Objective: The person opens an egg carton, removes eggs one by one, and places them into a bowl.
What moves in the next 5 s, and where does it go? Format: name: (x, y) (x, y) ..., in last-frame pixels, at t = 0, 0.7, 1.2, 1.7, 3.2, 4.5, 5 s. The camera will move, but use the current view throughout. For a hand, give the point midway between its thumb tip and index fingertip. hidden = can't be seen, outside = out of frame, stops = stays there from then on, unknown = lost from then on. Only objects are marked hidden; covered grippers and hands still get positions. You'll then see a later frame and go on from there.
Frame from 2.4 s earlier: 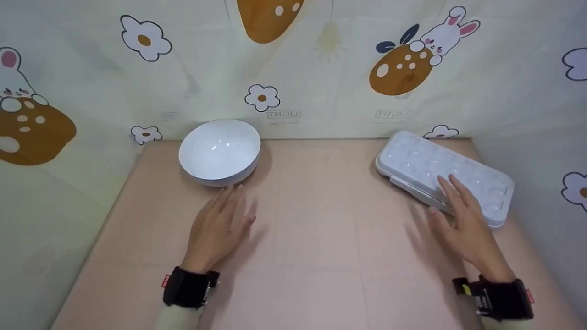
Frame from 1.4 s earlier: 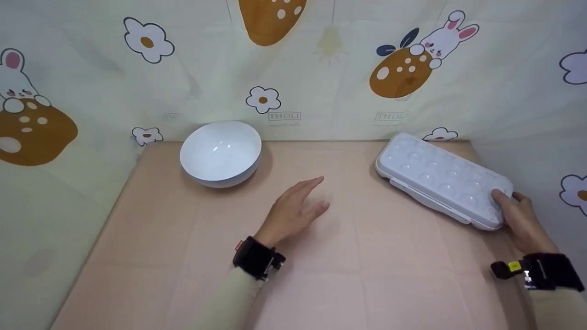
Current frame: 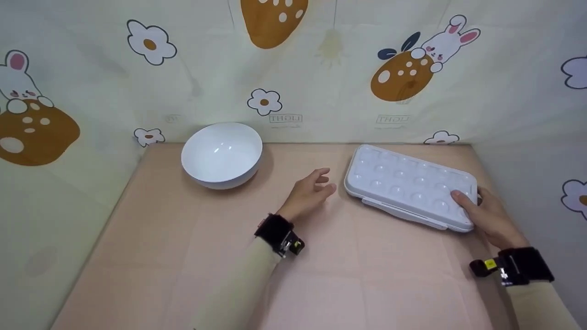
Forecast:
white plastic egg carton: (411, 187) (372, 191) (364, 192) (369, 193) stops
white bowl: (222, 156) (222, 156) (222, 156) (222, 156) (222, 156) (229, 167) (244, 182)
left hand: (329, 180) (308, 184) (303, 189) (308, 193) (198, 161) (189, 179) (201, 191)
right hand: (460, 190) (415, 183) (406, 182) (411, 179) (342, 180) (287, 189) (282, 190)

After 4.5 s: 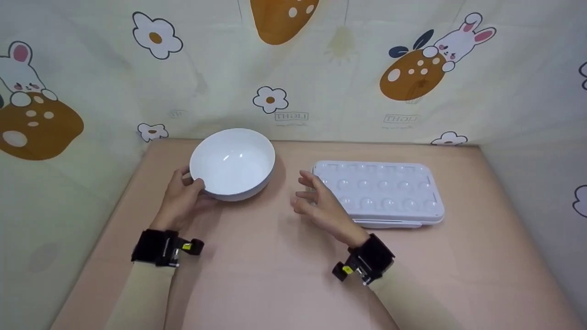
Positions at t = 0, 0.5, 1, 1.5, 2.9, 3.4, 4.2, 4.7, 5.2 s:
white bowl: (233, 164) (248, 180) (257, 189) (261, 192) stops
left hand: (193, 176) (205, 188) (214, 197) (217, 197) (350, 208) (354, 205) stops
right hand: (292, 188) (288, 189) (290, 196) (290, 205) (391, 217) (395, 211) stops

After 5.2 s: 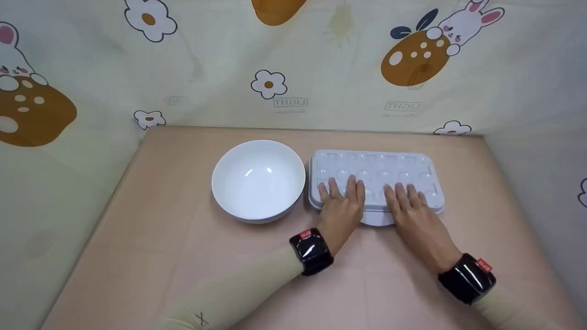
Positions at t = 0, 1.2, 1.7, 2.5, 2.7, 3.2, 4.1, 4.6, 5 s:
white plastic egg carton: (376, 184) (377, 183) (377, 178) (374, 170) (374, 167) (374, 163) stops
left hand: (353, 192) (333, 203) (322, 200) (318, 199) (318, 199) (319, 199) (320, 201) (319, 202) (325, 209)
right hand: (393, 200) (399, 203) (420, 183) (437, 132) (442, 119) (443, 101) (427, 120) (426, 124) (431, 126)

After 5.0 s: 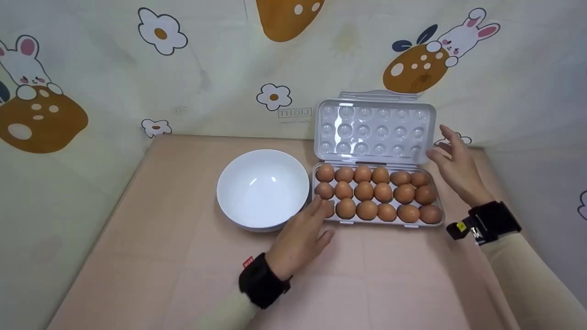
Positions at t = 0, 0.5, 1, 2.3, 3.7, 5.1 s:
brown egg: (327, 209) (327, 209) (327, 209) (322, 209) (329, 195) (308, 196)
left hand: (329, 219) (288, 185) (263, 176) (268, 182) (271, 179) (304, 200)
right hand: (433, 138) (415, 152) (369, 182) (320, 213) (326, 199) (310, 198)

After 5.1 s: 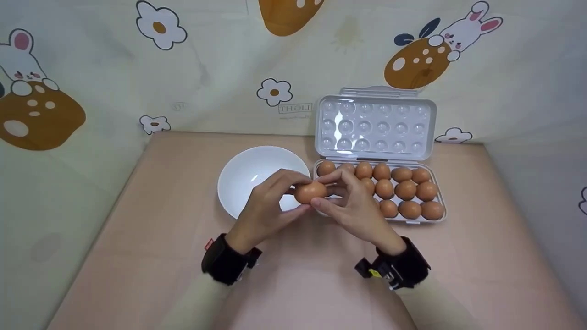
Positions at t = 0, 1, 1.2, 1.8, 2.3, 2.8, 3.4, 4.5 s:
brown egg: (310, 192) (262, 172) (258, 177) (253, 189) stops
left hand: (306, 196) (260, 179) (256, 183) (252, 195) (249, 197) (248, 198) (257, 190) (311, 190)
right hand: (312, 194) (323, 191) (323, 193) (325, 194) (326, 196) (331, 194) (337, 196) unknown

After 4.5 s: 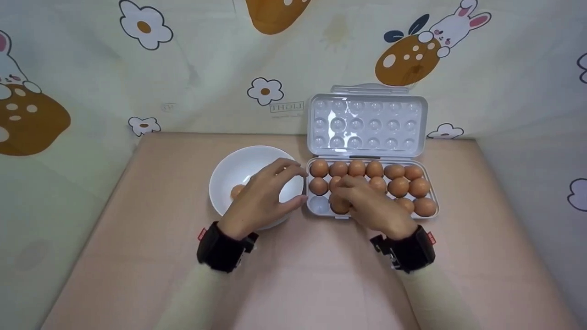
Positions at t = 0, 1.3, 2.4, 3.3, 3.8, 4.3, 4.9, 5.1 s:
brown egg: hidden (340, 202) (318, 182) (306, 184) (279, 173) (259, 173) (251, 180) (250, 181)
left hand: (303, 189) (303, 190) (309, 185) (304, 187) (277, 177) (259, 177) (250, 185) (248, 185)

